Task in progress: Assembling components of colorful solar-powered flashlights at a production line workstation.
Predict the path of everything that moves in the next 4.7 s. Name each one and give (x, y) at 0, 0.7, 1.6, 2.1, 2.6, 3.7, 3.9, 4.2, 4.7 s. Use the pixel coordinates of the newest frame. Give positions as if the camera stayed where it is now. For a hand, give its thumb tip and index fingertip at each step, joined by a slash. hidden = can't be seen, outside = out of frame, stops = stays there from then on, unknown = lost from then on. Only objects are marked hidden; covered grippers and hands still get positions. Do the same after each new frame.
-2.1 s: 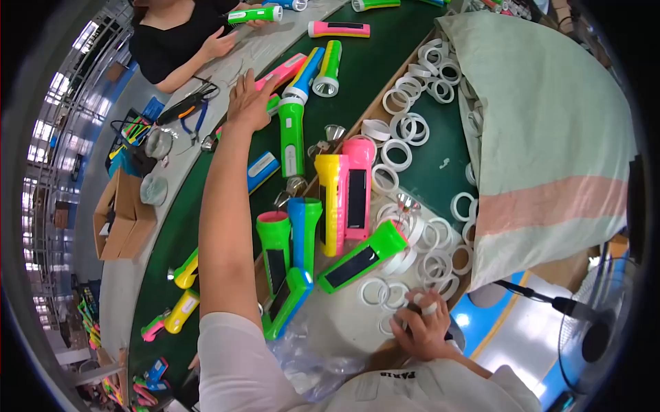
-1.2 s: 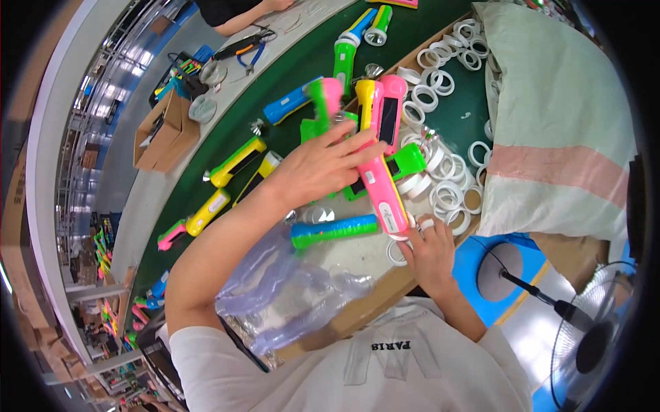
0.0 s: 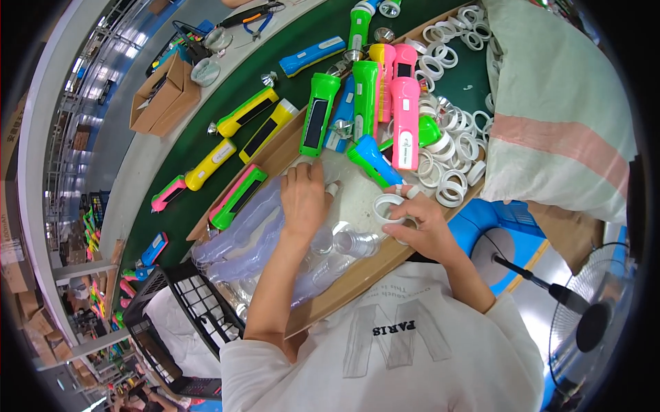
green and blue flashlight: (375, 164) (375, 164) (333, 245) (317, 249) (343, 275) (357, 229) (355, 225) (362, 247) (365, 238)
white plastic ring: (389, 209) (384, 198) (381, 197) (372, 212) hidden (375, 182) (370, 187) (370, 200) (380, 201)
left hand: (326, 188)/(321, 159) (358, 223)/(347, 190) (323, 298)/(312, 267) (291, 287)/(289, 243) (326, 299)/(334, 261) (319, 244)/(356, 242) (357, 256)/(346, 225) (359, 269)/(368, 246) (377, 267)/(359, 238)
right hand: (385, 232)/(395, 222) (377, 220)/(389, 175) (377, 223)/(391, 164) (375, 238)/(367, 197) (377, 274)/(370, 241) (407, 173)/(372, 166) (380, 184)/(364, 172) (378, 200)/(361, 182) (366, 217)/(375, 200)

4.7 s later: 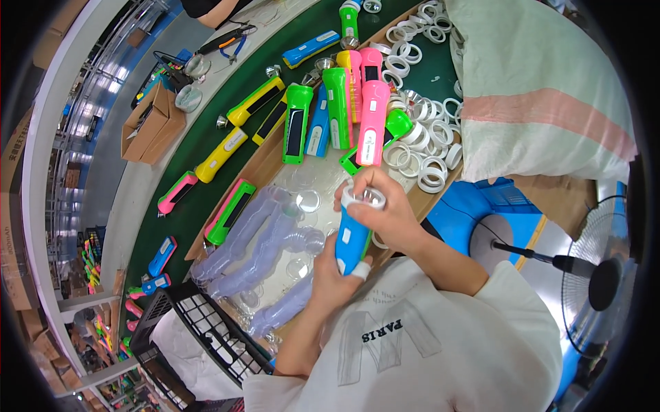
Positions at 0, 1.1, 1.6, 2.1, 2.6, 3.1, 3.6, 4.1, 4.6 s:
green and blue flashlight: (354, 235) (197, 198) stops
yellow and blue flashlight: (310, 48) (310, 48) (310, 48) (320, 44) (278, 30) (303, 228) (310, 219) (333, 297) (353, 229)
white plastic ring: (363, 199) (177, 193) stops
white plastic ring: (381, 238) (373, 227) (362, 181) (382, 172) (369, 141) (353, 191) (390, 209) hidden hidden
left hand: (369, 263)/(349, 237) (308, 191)/(302, 176) (326, 183)/(331, 174) (303, 57)/(295, 36) (285, 62)/(289, 60) (344, 220)/(328, 179) (374, 236)/(347, 188) (321, 317)/(332, 273) (347, 257)/(337, 222)
right hand: (348, 211)/(354, 194) (374, 248)/(369, 223) (357, 209)/(360, 157) (378, 206)/(375, 155) (358, 171)/(373, 118) (345, 222)/(359, 187) (366, 226)/(366, 189) (372, 312)/(360, 292) (381, 185)/(360, 187)

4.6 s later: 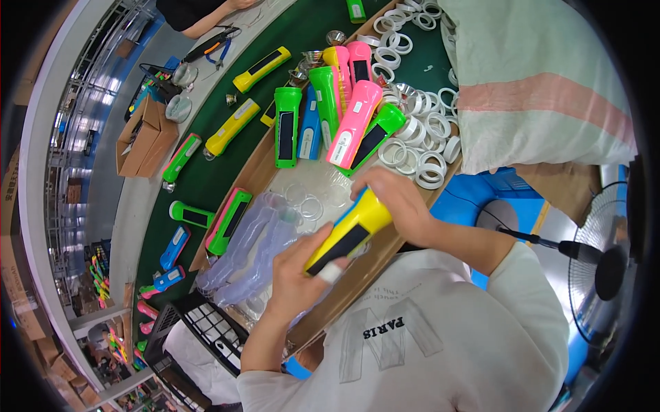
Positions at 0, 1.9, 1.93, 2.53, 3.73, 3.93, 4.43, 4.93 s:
yellow and blue flashlight: (349, 232) (350, 232) (354, 235) (371, 270) (274, 199) (208, 175) (208, 153) (208, 153)
white plastic ring: hidden (355, 193) (355, 195) (375, 219) (254, 158) (192, 186) (192, 179) (192, 179)
white plastic ring: (392, 151) (392, 151) (392, 151) (392, 151) (392, 151) (392, 151) (360, 190) (355, 192)
left hand: (345, 260)/(332, 225) (376, 263)/(340, 233) (379, 271)/(352, 240) (380, 310)/(399, 283) (295, 223)/(299, 209) (237, 195)/(238, 184) (293, 206)/(291, 193) (340, 163)/(327, 142)
right hand: (375, 186)/(354, 187) (361, 206)/(351, 180) (364, 206)/(354, 184) (412, 219)/(386, 211) (351, 197)/(352, 175) (379, 182)/(388, 164) (367, 210)/(369, 195) (359, 215)/(354, 169)

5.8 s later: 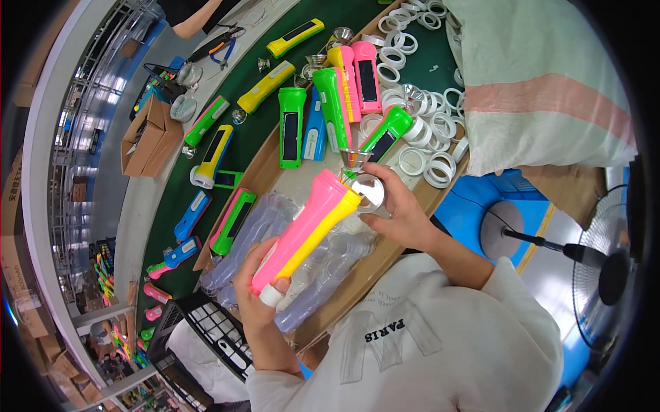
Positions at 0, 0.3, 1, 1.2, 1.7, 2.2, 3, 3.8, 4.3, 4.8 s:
pink and yellow flashlight: (306, 233) (305, 250) (335, 259) (348, 268) (362, 226) (363, 212) (366, 217) (375, 217) (264, 204) (213, 181)
white plastic ring: (366, 193) (361, 195) (404, 232) (405, 223) (405, 203) (405, 186) (408, 193) (411, 189) (252, 160) (186, 197)
left hand: (283, 280)/(275, 240) (284, 291)/(275, 258) (297, 288)/(307, 255) (333, 287)/(334, 249) (348, 267)/(348, 231) (337, 250)/(348, 221) (343, 255)/(357, 230) (354, 246)/(350, 219) (246, 227)/(272, 209) (307, 210)/(303, 184)
right hand: (365, 218)/(361, 167) (366, 220)/(359, 173) (376, 271)/(356, 227) (380, 252)/(366, 234) (382, 185)/(370, 194) (387, 170)/(370, 179) (397, 176)/(376, 194) (393, 163)/(374, 184) (385, 193)/(385, 173) (410, 184)/(412, 176)

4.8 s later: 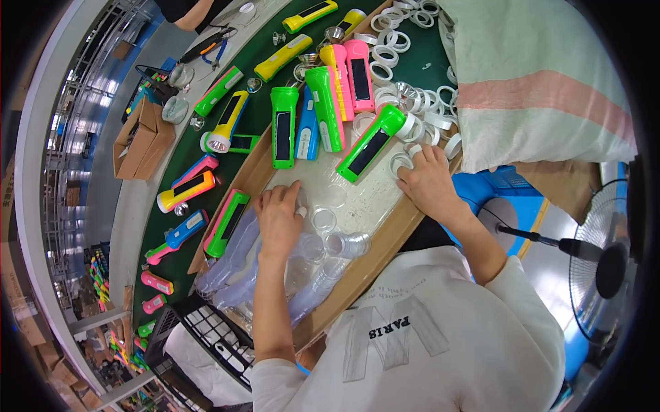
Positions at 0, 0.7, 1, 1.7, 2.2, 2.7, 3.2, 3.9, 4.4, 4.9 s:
green and pink flashlight: (284, 127) (284, 127) (280, 133) (323, 230) (322, 233) (351, 267) (360, 228) (346, 239) (350, 270) (180, 217)
white plastic ring: (402, 166) (372, 182) (374, 180) (370, 185) (371, 197) (400, 251) (384, 189) (347, 188) (347, 219) (175, 190)
white plastic ring: hidden (424, 195) (424, 195) (424, 195) (424, 195) (424, 195) (424, 195) (424, 195) (424, 195) (424, 169)
left hand: (300, 210)/(296, 184) (312, 161)/(295, 143) (278, 157)/(265, 140) (302, 275)/(290, 227) (297, 271)/(291, 228) (337, 292)/(334, 249) (353, 261)/(340, 226) (330, 258)/(359, 246) (362, 286)/(368, 267) (197, 230)/(179, 226)
right hand: (403, 181)/(405, 173) (371, 210)/(368, 160) (374, 208)/(368, 162) (368, 211)/(365, 164) (370, 223)/(362, 180) (378, 269)/(362, 232) (380, 185)/(365, 195) (354, 185)/(338, 177) (353, 214)/(348, 206) (393, 206)/(401, 183)

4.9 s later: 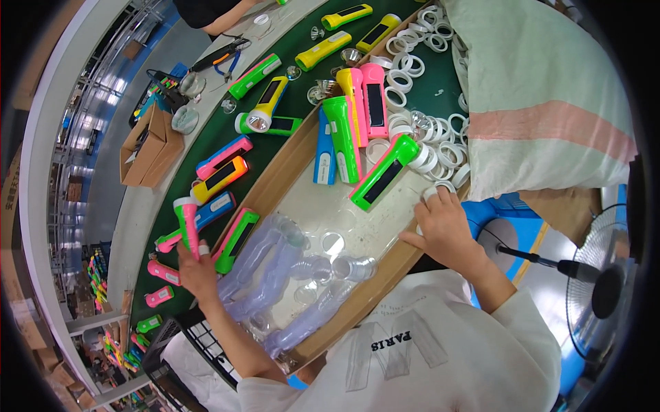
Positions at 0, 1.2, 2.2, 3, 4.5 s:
green and pink flashlight: (189, 229) (240, 197) stops
yellow and green flashlight: (323, 50) (323, 50) (344, 38) (330, 192) (320, 185)
yellow flashlight with solar panel: (346, 16) (346, 16) (341, 20) (403, 203) (403, 203)
white plastic ring: (185, 202) (253, 174) stops
white plastic ring: (435, 198) (397, 168) (422, 126) (415, 167) (364, 240)
left hand: (205, 244)/(187, 238) (364, 137)/(359, 128) (326, 62)/(310, 53) (289, 203)/(286, 168) (336, 223)/(327, 197)
right hand: (403, 233)/(413, 211) (397, 197)/(401, 141) (420, 145)/(428, 111) (404, 194)/(419, 148) (370, 260)/(365, 224)

